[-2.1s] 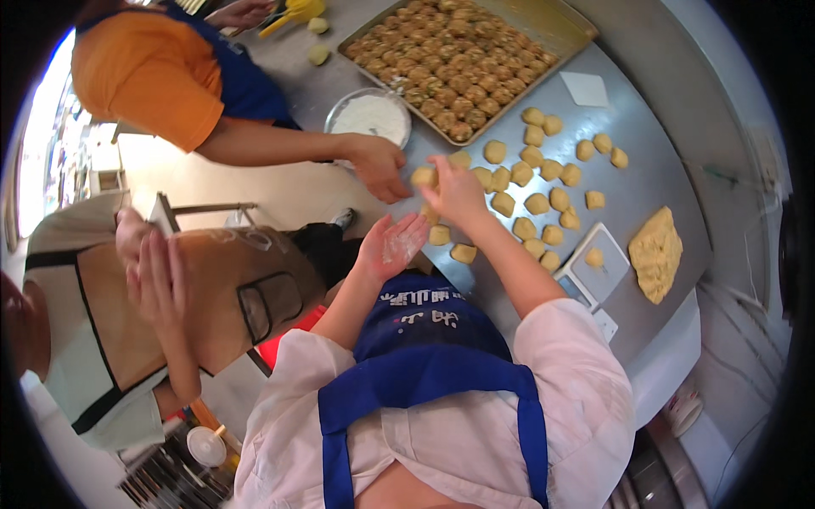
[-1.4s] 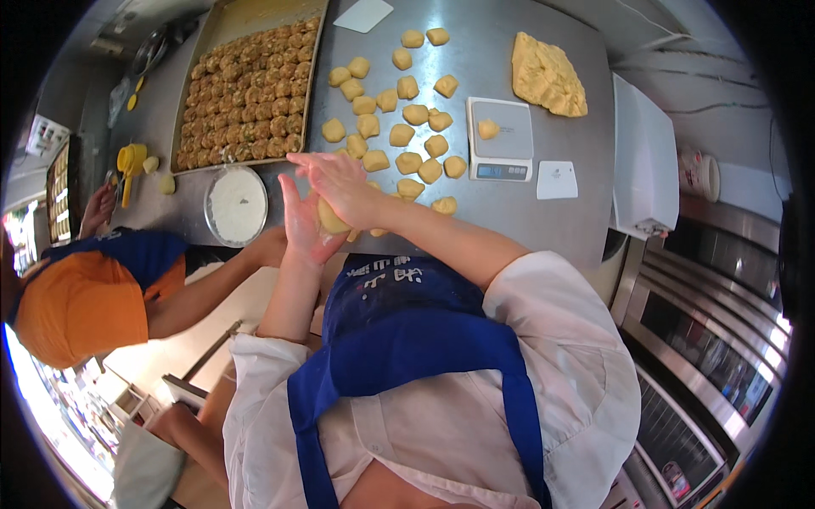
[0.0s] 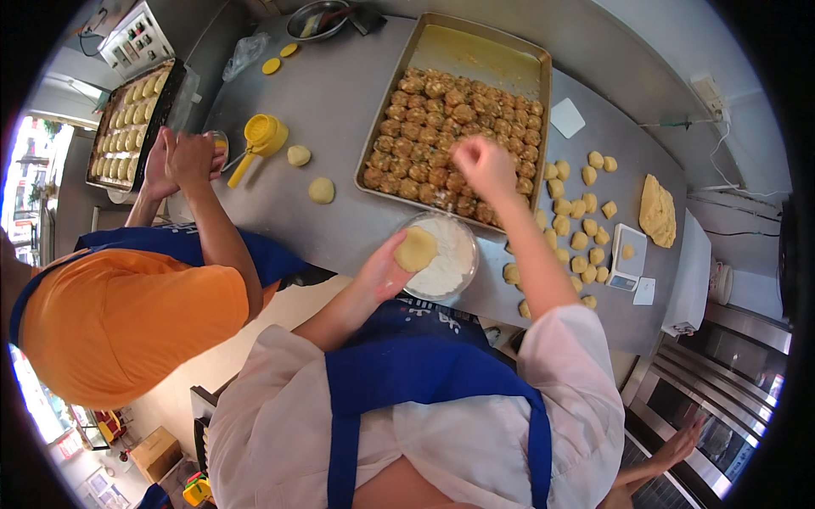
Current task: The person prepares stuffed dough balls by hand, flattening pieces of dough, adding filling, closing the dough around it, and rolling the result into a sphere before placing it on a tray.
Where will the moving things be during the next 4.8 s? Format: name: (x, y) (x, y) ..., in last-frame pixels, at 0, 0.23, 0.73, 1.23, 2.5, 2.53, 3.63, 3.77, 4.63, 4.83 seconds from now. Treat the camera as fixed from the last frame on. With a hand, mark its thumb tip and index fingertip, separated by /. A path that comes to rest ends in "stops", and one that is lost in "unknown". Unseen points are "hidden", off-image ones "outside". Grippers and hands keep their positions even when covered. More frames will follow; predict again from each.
yellow dough piece: (415, 249) (371, 260) (412, 211) (444, 217) (434, 252) (434, 254) (436, 235) (429, 241) (430, 253) (431, 256)
brown filling ball: hidden (463, 113) (455, 146) (448, 218) (431, 258) (432, 258) (433, 225) (432, 228) (428, 242) (427, 245)
left hand: (400, 228)/(424, 228) (369, 248)/(380, 245) (402, 196)/(412, 195) (442, 190)/(457, 193) (430, 227)/(452, 220) (431, 228)/(453, 221) (431, 226)/(442, 198) (433, 229)/(445, 203) (426, 241)/(441, 213) (426, 238)/(438, 209)
right hand: (455, 152)/(465, 150) (456, 119)/(476, 111) (451, 155)/(463, 142) (443, 213)/(450, 186) (446, 235)/(434, 218) (447, 236)/(434, 220) (441, 227)/(434, 209) (440, 228)/(429, 217) (433, 237)/(423, 234) (433, 239)/(424, 229)

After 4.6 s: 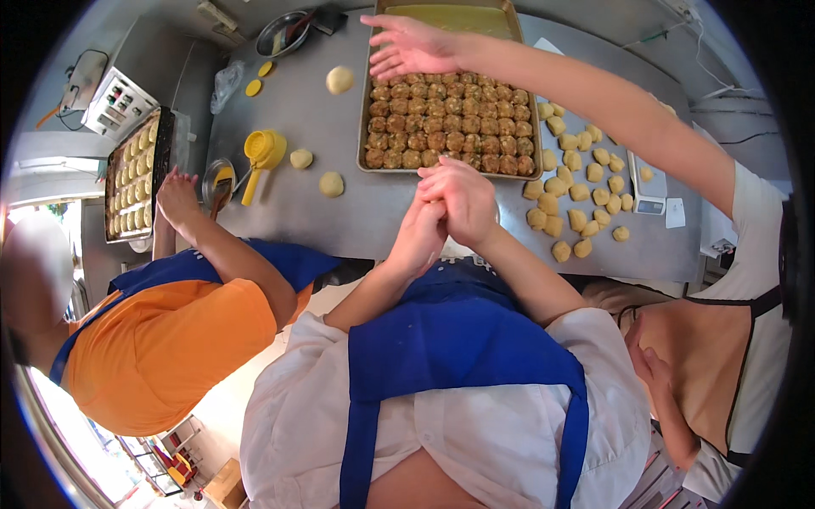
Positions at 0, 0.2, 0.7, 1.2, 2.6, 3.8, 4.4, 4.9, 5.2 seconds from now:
yellow dough piece: (434, 194) (435, 196) (380, 214) (350, 224) (291, 214) (291, 214) (291, 214) (291, 214) hidden
yellow dough piece: hidden hidden hidden hidden hidden (428, 219) (425, 173) (440, 208) (441, 206)
brown filling ball: hidden hidden hidden hidden hidden hidden hidden (472, 61) (453, 182)
left hand: (436, 198)/(444, 169) (434, 193)/(439, 165) (392, 177)/(424, 171) (330, 210)/(354, 207) (408, 175)/(455, 180) (391, 148)/(447, 147) (399, 160)/(429, 157) (439, 197)/(446, 194) (437, 190)/(447, 186)
right hand: (438, 189)/(429, 189) (439, 189)/(427, 182) (408, 224)/(397, 195) (495, 206)/(499, 209) (403, 263)/(408, 190) (409, 157)/(398, 149) (437, 96)/(439, 86) (461, 67)/(469, 59) (459, 179)/(460, 157)

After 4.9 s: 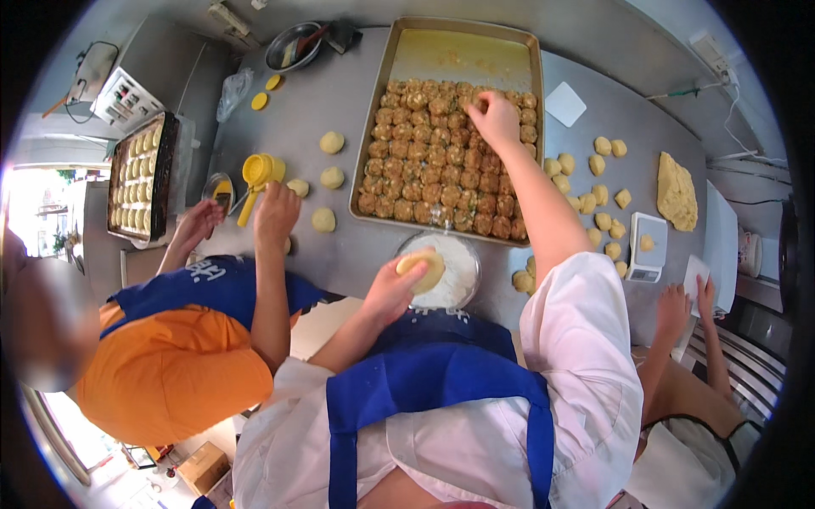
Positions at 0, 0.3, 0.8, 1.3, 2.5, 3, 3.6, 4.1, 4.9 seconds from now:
yellow dough piece: (422, 270) (424, 261) (441, 267) (441, 263) (420, 263) (438, 265) (426, 266) (412, 260) (284, 228)
brown filling ball: (479, 104) (435, 252) (442, 286) (434, 290) hidden hidden hidden hidden hidden
left hand: (422, 260)/(430, 254) (420, 254)/(432, 246) (430, 273)/(452, 262) (419, 268)/(443, 256) (424, 285)/(435, 250) (427, 288)/(433, 245) (418, 299)/(420, 245) (381, 235)/(427, 232) (268, 236)/(291, 230)
right hand: (466, 111)/(475, 101) (441, 250)/(445, 226) (434, 295)/(443, 264) (425, 290)/(427, 264) (429, 284)/(416, 279) (437, 286)/(428, 270) (424, 305)/(413, 290) (397, 306)/(397, 266) (547, 212)/(551, 202)

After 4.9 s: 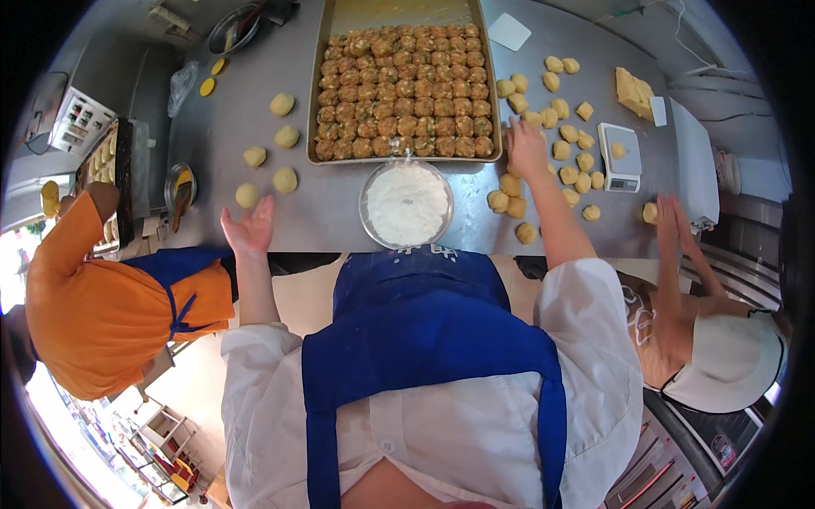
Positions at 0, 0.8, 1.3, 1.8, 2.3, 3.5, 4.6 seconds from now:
yellow dough piece: hidden (410, 208) (367, 230) (369, 222) (370, 215) (337, 157) (336, 199)
brown filling ball: hidden hidden hidden hidden hidden (362, 108) (380, 168)
left hand: (231, 204)/(255, 196) (342, 196)/(359, 190) (354, 180)/(388, 171) (320, 174)/(376, 144) (334, 166)/(401, 163) (336, 159)/(356, 152) (358, 166)/(376, 153)
right hand: (511, 132)/(513, 123) (417, 210)/(418, 198) (364, 232)/(362, 186) (333, 228)/(333, 185) (345, 179)/(341, 158) (362, 108)/(363, 99) (406, 183)/(408, 179)

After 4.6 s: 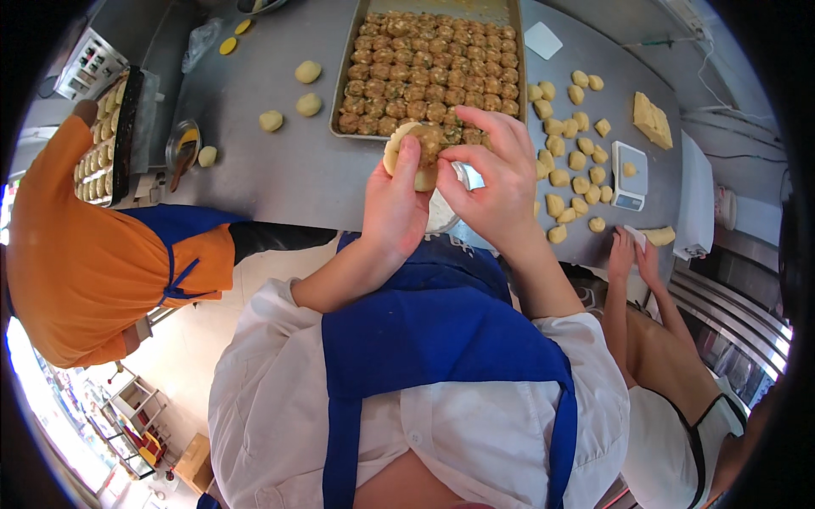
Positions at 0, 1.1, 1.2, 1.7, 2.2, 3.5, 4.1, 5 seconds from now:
yellow dough piece: (409, 157) (411, 154) (416, 160) (429, 169) (416, 168) (414, 172) (433, 162) (435, 172)
brown filling ball: (427, 144) (431, 142) (432, 146) (437, 149) (415, 148) (418, 170) (432, 166) (433, 177)
left hand: (403, 137)/(420, 129) (409, 142)/(423, 130) (407, 141)/(425, 131) (397, 139)/(435, 133) (388, 135)/(419, 134) (397, 150)/(423, 140) (409, 147)/(436, 129) (414, 152)/(441, 124)
right hand: (453, 162)/(457, 158) (453, 165)/(457, 158) (454, 165)/(454, 159) (468, 165)/(459, 164) (510, 258)/(513, 257) (421, 179)/(416, 144) (446, 151)/(428, 126) (442, 164)/(428, 138)

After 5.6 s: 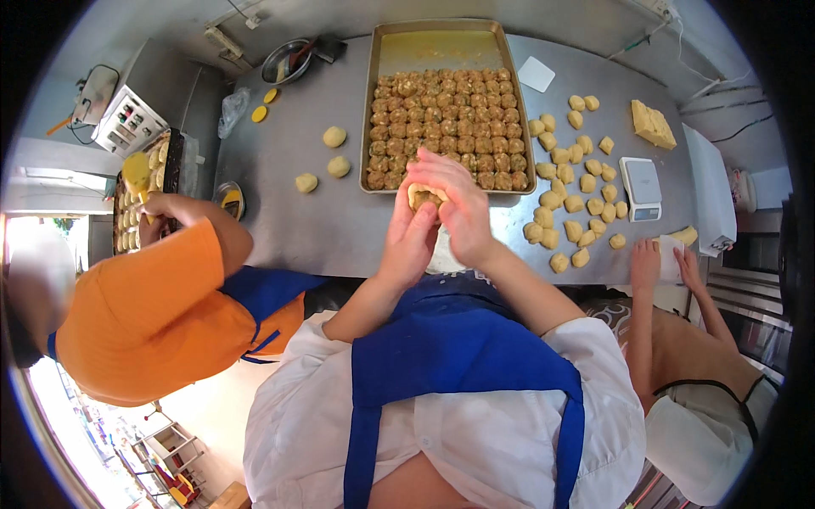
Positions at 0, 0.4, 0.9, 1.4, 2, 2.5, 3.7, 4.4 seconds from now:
yellow dough piece: (427, 197) (438, 202) (425, 200) (441, 213) (426, 223) (369, 232) (323, 184) (323, 184)
left hand: (432, 204)/(426, 167) (426, 202)/(434, 173) (428, 208)/(424, 170) (439, 206)/(445, 174) (413, 186)/(441, 181) (347, 219)/(374, 218) (397, 208)/(423, 202) (385, 210)/(429, 193)
right hand: (444, 191)/(429, 177) (443, 197)/(435, 192) (439, 200)/(424, 198) (456, 202)/(436, 196) (425, 231)/(413, 204) (504, 222)/(509, 225) (404, 244)/(407, 212) (397, 228)/(386, 197)

